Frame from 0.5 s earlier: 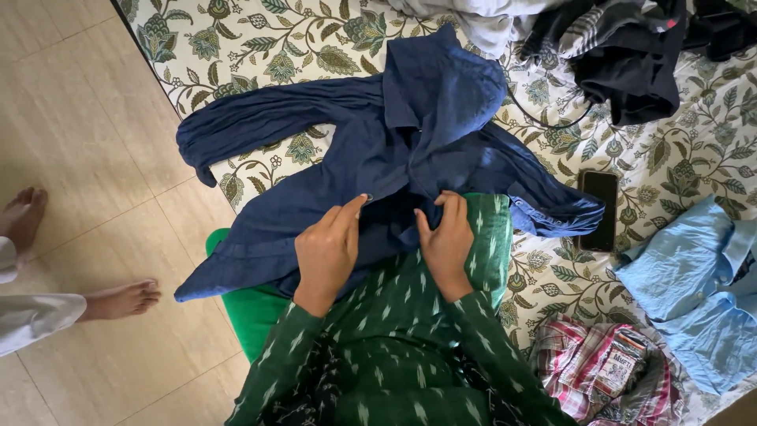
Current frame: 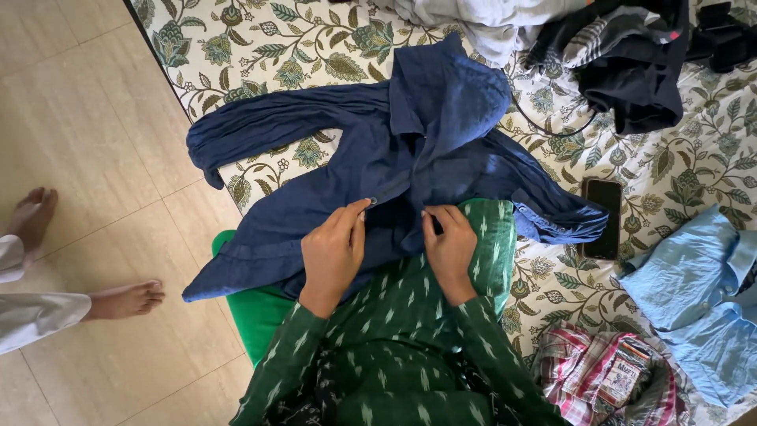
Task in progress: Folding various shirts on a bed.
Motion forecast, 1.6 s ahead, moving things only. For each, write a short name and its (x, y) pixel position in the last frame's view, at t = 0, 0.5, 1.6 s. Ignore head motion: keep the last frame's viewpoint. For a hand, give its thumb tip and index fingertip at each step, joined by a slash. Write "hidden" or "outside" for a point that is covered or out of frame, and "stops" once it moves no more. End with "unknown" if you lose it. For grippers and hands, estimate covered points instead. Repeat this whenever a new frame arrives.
left hand: (360, 212)/(366, 201) (408, 245)/(413, 224) (396, 222)/(387, 217)
right hand: (427, 212)/(430, 208) (462, 218)/(465, 220) (439, 213)/(455, 211)

